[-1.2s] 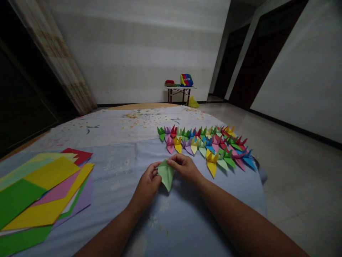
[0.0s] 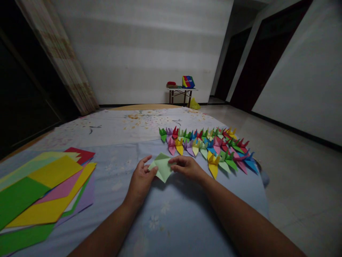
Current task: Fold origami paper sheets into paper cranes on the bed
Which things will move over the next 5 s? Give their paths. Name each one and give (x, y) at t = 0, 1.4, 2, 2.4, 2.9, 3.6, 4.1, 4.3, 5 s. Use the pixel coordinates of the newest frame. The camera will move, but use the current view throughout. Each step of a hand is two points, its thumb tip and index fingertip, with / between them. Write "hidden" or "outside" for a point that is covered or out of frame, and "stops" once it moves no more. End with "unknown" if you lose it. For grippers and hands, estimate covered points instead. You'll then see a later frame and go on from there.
light green folded origami paper: (162, 168) (165, 167) (166, 173) (164, 178) (166, 177) (165, 176) (161, 172) stops
left hand: (159, 166)/(152, 156) (161, 166)/(160, 160) (165, 180)/(165, 164) (165, 169)/(163, 171) (164, 172)/(161, 160) (164, 168)/(163, 162) (162, 165)/(163, 164) stops
right hand: (171, 169)/(169, 165) (171, 169)/(174, 168) (173, 162)/(175, 164) (170, 170)/(169, 168) (172, 169)/(169, 167) (172, 169)/(169, 170) (171, 162)/(169, 173) (172, 162)/(166, 166) (179, 170)/(167, 163)

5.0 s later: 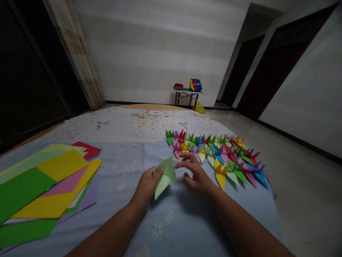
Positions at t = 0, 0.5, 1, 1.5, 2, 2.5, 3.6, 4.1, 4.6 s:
light green folded origami paper: (166, 176) (167, 178) (167, 179) (166, 179) (169, 177) (170, 180) (172, 181) stops
left hand: (167, 169)/(167, 169) (168, 171)/(169, 170) (169, 172)/(170, 172) (169, 170)/(170, 170) (176, 177)/(174, 169) (177, 183)/(174, 169) (180, 186)/(176, 171) stops
right hand: (186, 176)/(175, 168) (183, 181)/(173, 179) (182, 182)/(176, 182) (176, 180)/(177, 155) (175, 178)/(175, 173) (177, 173)/(178, 175) (178, 168)/(180, 172) (181, 165)/(180, 168) (183, 164)/(179, 166)

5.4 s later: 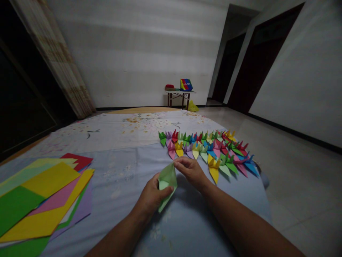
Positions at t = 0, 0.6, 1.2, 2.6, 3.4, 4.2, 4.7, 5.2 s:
light green folded origami paper: (167, 184) (168, 184) (168, 184) (163, 180) (169, 179) (169, 185) (170, 190) (172, 190)
left hand: (175, 187)/(172, 174) (176, 187)/(172, 175) (175, 187)/(171, 174) (171, 182)/(167, 170) (168, 174)/(171, 172) (166, 180)/(166, 183) (167, 187)/(165, 187) (171, 192)/(170, 191)
right hand: (175, 164)/(173, 167) (175, 162)/(174, 166) (174, 165)/(173, 168) (168, 175)/(170, 175) (170, 170)/(174, 171) (168, 177)/(172, 177) (171, 180)/(175, 182) (172, 178)/(173, 176)

